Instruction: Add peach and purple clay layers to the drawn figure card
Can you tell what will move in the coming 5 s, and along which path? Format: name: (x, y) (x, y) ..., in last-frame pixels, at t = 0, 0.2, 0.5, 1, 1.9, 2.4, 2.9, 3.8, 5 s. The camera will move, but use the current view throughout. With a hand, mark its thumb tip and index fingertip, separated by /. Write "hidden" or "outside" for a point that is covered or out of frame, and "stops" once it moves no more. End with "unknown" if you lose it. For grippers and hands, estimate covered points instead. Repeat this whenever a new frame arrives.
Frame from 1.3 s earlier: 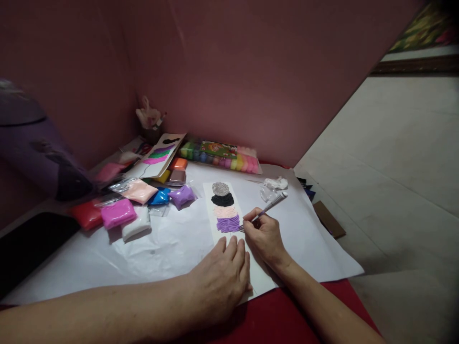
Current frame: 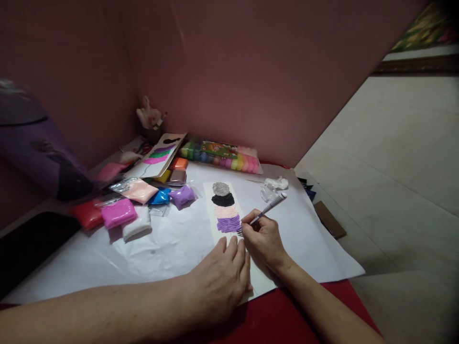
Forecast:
metal fork with white handle: (261, 214) (260, 214) (262, 213) (261, 214) (263, 211) (262, 210) (263, 210) (263, 209) (269, 208)
right hand: (245, 224)/(244, 227) (245, 225)/(244, 227) (249, 223)/(248, 226) (246, 223)/(245, 226) (244, 218)/(245, 222) (244, 218)/(244, 222) (248, 217)/(247, 221) (245, 216)/(245, 218) (248, 210)/(248, 214)

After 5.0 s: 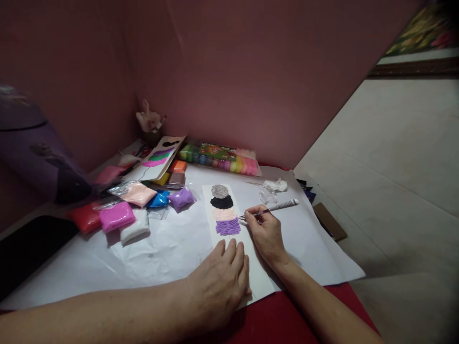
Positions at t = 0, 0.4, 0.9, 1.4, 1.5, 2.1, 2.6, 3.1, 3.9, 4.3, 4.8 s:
metal fork with white handle: (268, 210) (263, 211) (267, 210) (264, 212) (265, 211) (277, 217) (271, 284) (208, 207) stops
left hand: (252, 287)/(249, 257) (252, 287)/(249, 257) (252, 286)/(249, 256) (252, 287)/(249, 257) (252, 286)/(249, 256) (252, 287)/(250, 257) (252, 283)/(261, 275) (217, 207)/(220, 207) (217, 206)/(218, 214) (217, 206)/(217, 215) (211, 208)/(213, 207)
right hand: (247, 212)/(247, 216) (243, 215)/(243, 219) (247, 213)/(246, 217) (247, 215)/(246, 219) (247, 214)/(246, 218) (250, 213)/(246, 214) (244, 253)/(230, 250) (231, 252)/(245, 265) (244, 218)/(245, 239) (241, 220)/(244, 241) (240, 221)/(244, 243)

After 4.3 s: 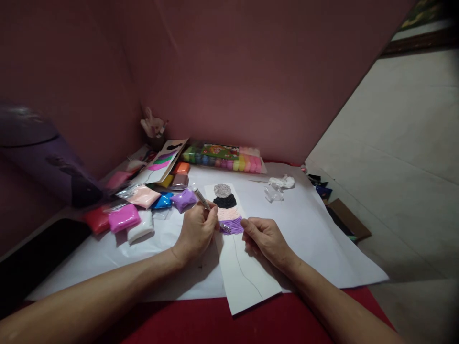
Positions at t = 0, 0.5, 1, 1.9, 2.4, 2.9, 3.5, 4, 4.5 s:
left hand: (217, 206)/(218, 215) (211, 208)/(213, 206) (211, 209)/(214, 207) (210, 211)/(214, 207) (212, 211)/(215, 208) (210, 211)/(213, 208) (212, 210)/(215, 208) (208, 209)/(210, 205) (211, 210)/(214, 207)

